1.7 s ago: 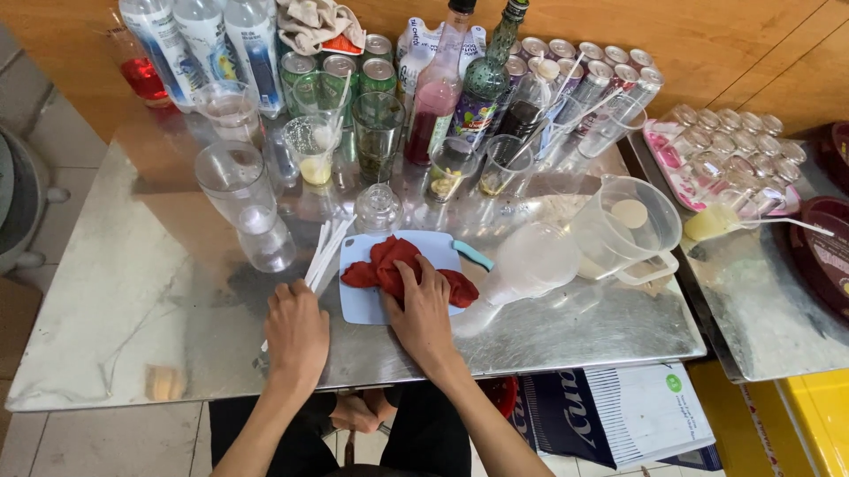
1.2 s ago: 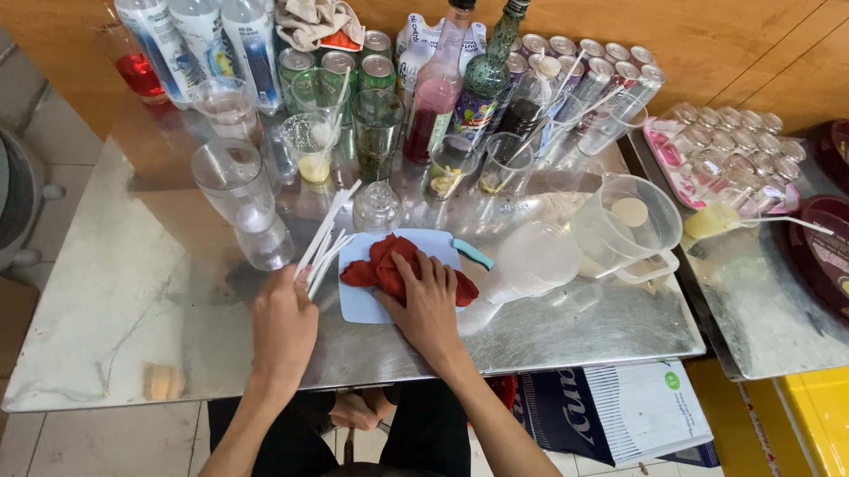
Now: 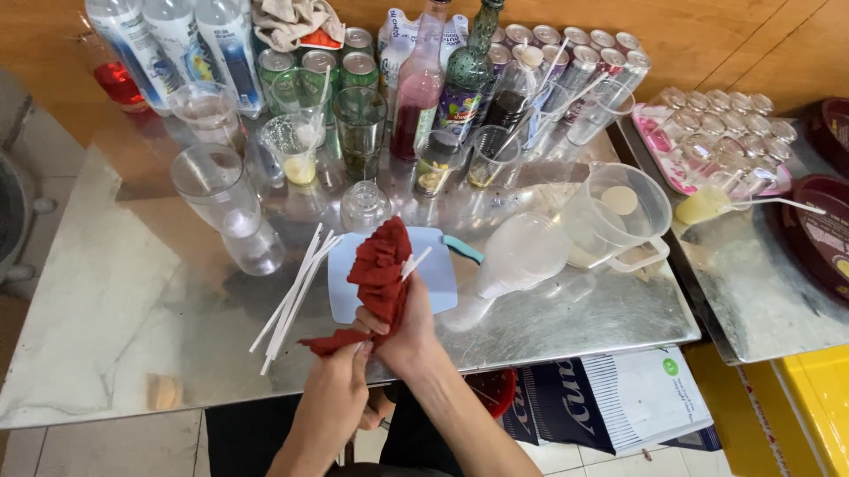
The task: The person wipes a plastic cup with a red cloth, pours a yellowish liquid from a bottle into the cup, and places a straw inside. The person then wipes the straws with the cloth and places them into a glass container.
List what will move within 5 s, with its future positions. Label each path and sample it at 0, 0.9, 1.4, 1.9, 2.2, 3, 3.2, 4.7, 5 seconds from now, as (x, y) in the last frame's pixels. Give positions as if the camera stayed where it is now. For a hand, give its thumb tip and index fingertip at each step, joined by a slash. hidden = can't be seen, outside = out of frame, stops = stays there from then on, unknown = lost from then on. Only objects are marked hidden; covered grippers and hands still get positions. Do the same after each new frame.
red cloth: (379, 276) (401, 184) (375, 284) (370, 275) (369, 258) (387, 282) (377, 288) (382, 323) (405, 293)
bunch of white straws: (390, 289) (296, 328) (337, 292) (353, 314) (359, 311) (364, 290) (370, 297) (397, 336) (388, 320)
left hand: (362, 351)/(369, 359) (288, 377)/(300, 390) (343, 335)/(358, 353) (360, 340)/(342, 381) (360, 340)/(367, 368) (369, 327)/(368, 354) (381, 340)/(377, 362) (356, 283)/(357, 276) (332, 279)/(331, 274)
right hand: (399, 250)/(373, 275) (428, 171)/(397, 174) (403, 253)/(339, 252) (359, 266)/(346, 289) (361, 249)/(369, 250) (386, 293)/(367, 281) (368, 287)/(370, 282) (368, 328)/(365, 305) (395, 278)/(401, 267)

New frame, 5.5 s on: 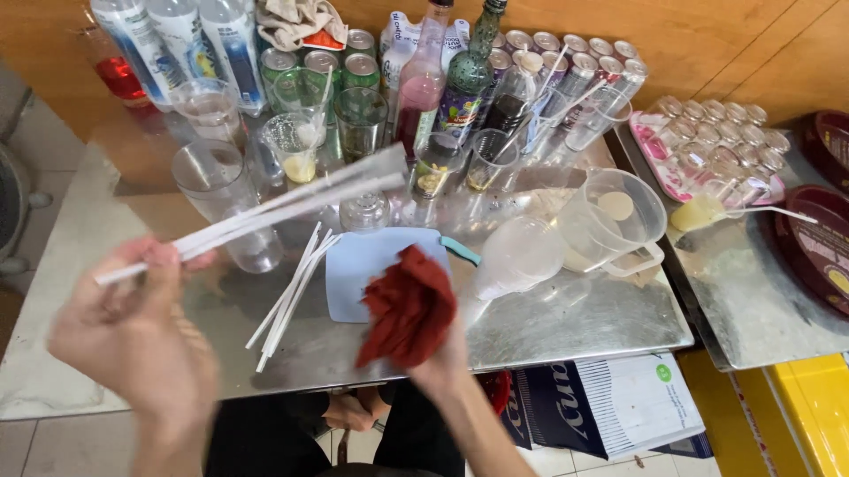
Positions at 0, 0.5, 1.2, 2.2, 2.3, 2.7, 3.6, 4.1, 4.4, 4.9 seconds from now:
red cloth: (409, 309) (381, 311) (389, 301) (402, 281) (406, 262) (416, 246) (381, 315) (376, 302) (388, 271) (398, 279)
bunch of white straws: (259, 219) (383, 284) (389, 278) (374, 315) (369, 320) (333, 306) (351, 277) (373, 297) (364, 318) (343, 304)
left hand: (186, 249)/(169, 245) (333, 354)/(342, 355) (355, 355)/(367, 344) (353, 366)/(358, 397) (345, 372)/(351, 402) (316, 377)/(329, 405) (345, 341)/(349, 379) (363, 355)/(356, 395) (347, 362)/(349, 396) (326, 376)/(337, 399)
right hand: (425, 270)/(397, 262) (414, 268)/(372, 261) (373, 276)/(375, 296) (384, 258)/(385, 261) (394, 238)/(393, 242) (443, 215)/(415, 209) (422, 277)/(354, 259) (357, 291)/(370, 255) (378, 249)/(386, 222) (412, 233)/(375, 224)

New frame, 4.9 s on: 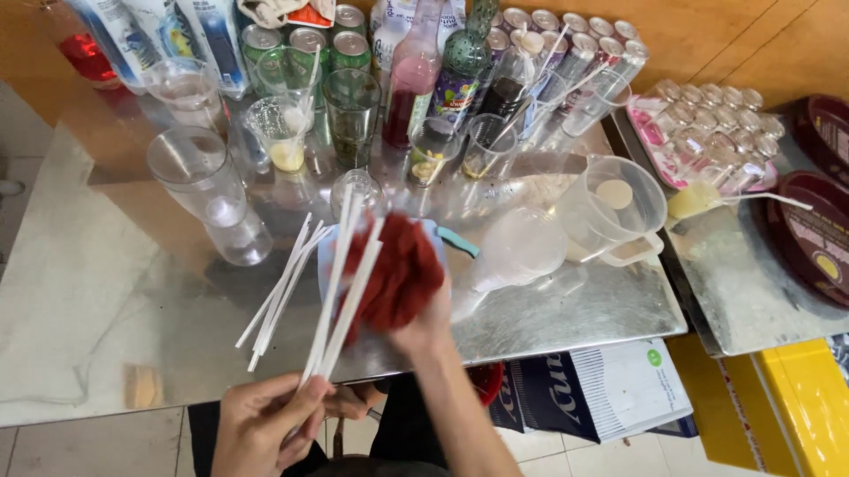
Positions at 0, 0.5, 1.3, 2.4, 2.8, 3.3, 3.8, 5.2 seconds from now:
red cloth: (395, 274) (362, 309) (377, 243) (391, 267) stops
bunch of white straws: (338, 305) (354, 283) (301, 278) (404, 210) outside (600, 31) (548, 91) (547, 97)
bunch of white straws: (280, 289) (280, 289) (280, 289) (280, 289) (280, 289) (280, 289) (280, 289) (287, 265)
left hand: (323, 382)/(335, 404) (352, 358)/(336, 409) (296, 341)/(310, 354) (368, 207)/(382, 198) (426, 86)/outside unknown
right hand: (410, 229)/(371, 220) (337, 313)/(340, 261) (357, 253)/(380, 218) (436, 199)/(431, 197) (589, 11)/(590, 39) (613, 1)/(609, 24) (556, 65)/(570, 80) (301, 281)/(304, 317)

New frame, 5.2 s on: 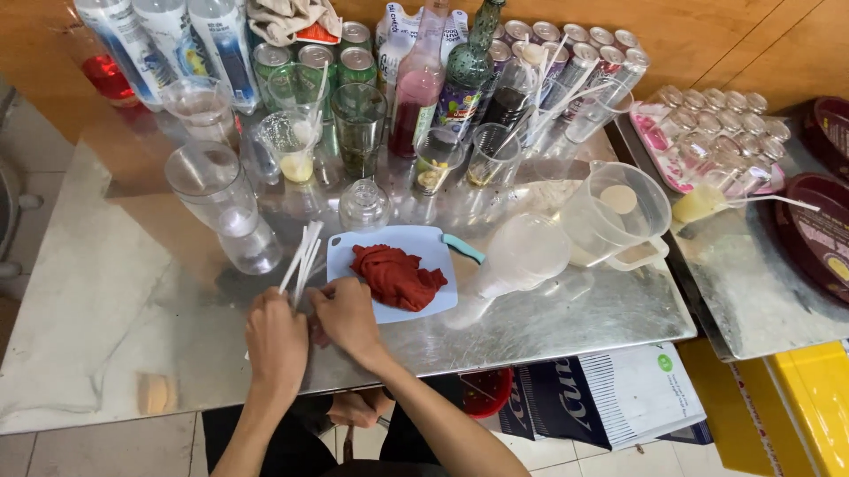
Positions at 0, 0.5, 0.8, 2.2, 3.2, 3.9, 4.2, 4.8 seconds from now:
bunch of white straws: (296, 276) (278, 289) (275, 287) (306, 249) (336, 257) (347, 304) (389, 268) (261, 285)
left hand: (286, 315)/(286, 303) (248, 298)/(264, 302) (256, 294)/(279, 287) (301, 271)/(318, 289) (332, 299)/(343, 285) (315, 318)/(305, 332) (272, 301)/(196, 272) (256, 277)/(276, 282)
right hand: (311, 290)/(314, 324) (306, 296)/(309, 301) (304, 297)/(316, 300) (303, 269)/(312, 271) (285, 243)/(298, 275) (344, 316)/(346, 300) (387, 297)/(374, 304) (382, 281)/(372, 292)

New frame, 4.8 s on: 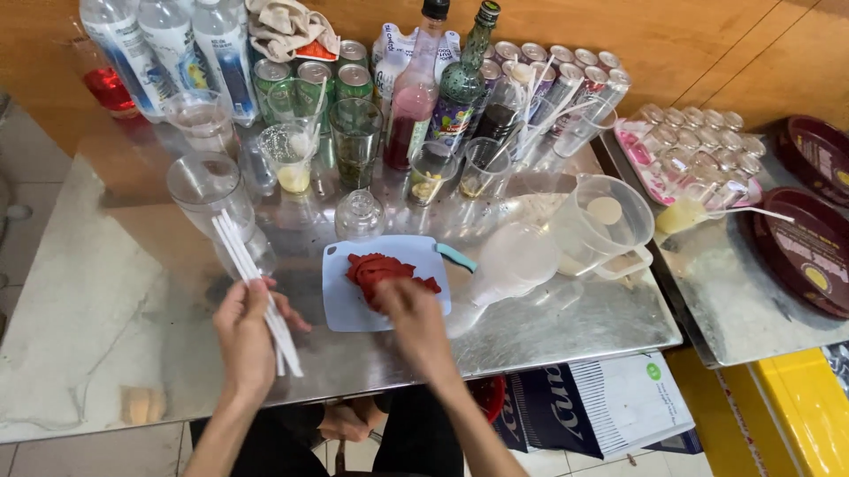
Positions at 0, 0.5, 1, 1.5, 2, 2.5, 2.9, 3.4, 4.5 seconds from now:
red cloth: (385, 276) (372, 288) (374, 299) (372, 265) (333, 254) (351, 267) (300, 303) (258, 311) (302, 338)
bunch of white straws: (257, 294) (283, 302) (313, 276) (294, 200) (194, 165) (177, 203) (148, 226) (87, 229) (162, 299)
left hand: (257, 283)/(276, 288) (289, 290)/(305, 300) (353, 284)/(352, 280) (328, 206)/(323, 223) (239, 175)/(236, 185) (200, 209)/(198, 224) (197, 219)/(201, 236) (181, 221)/(176, 227) (178, 279)/(179, 302)
right hand: (381, 286)/(370, 298) (374, 263)/(371, 270) (373, 253)/(370, 233) (405, 263)/(404, 242) (449, 278)/(437, 269) (487, 230)/(473, 229) (402, 252)/(377, 281) (305, 390)/(290, 358) (406, 263)/(409, 232)

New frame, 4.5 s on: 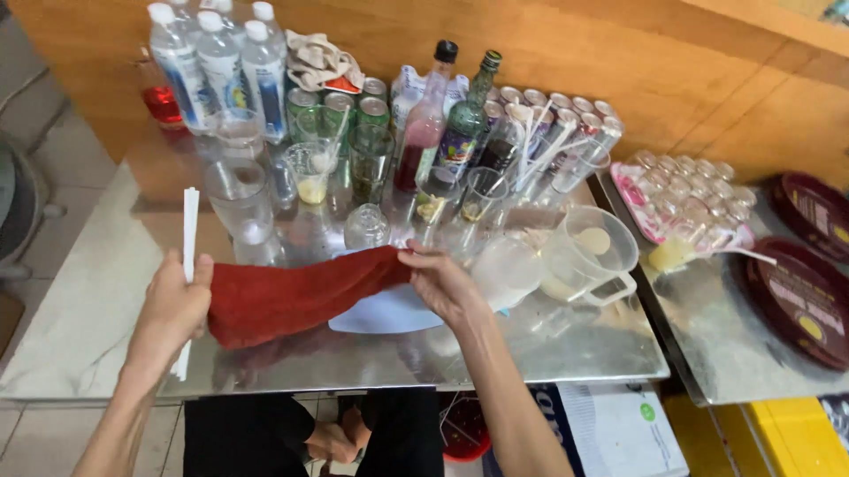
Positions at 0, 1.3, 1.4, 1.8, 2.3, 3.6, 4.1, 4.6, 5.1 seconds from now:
red cloth: (302, 295) (335, 257) (327, 263) (342, 292) (366, 307) (393, 286) (373, 285) (346, 281) (382, 295)
bunch of white straws: (187, 272) (134, 227) (109, 235) (180, 192) (330, 222) (364, 323) (344, 328) (327, 314) (297, 279)
left hand: (203, 256)/(200, 277) (168, 225)/(177, 229) (148, 220)/(162, 229) (239, 184)/(271, 192) (349, 216)/(362, 237) (361, 332)/(356, 358) (343, 333)/(337, 360) (331, 335)/(327, 345) (274, 313)/(287, 337)
right hand: (400, 262)/(407, 238) (464, 220)/(466, 210) (459, 218)/(458, 206) (358, 213)/(353, 196) (369, 253)/(386, 259) (410, 248)/(396, 277) (396, 245)/(371, 262) (367, 247)/(349, 266) (423, 259)/(380, 258)

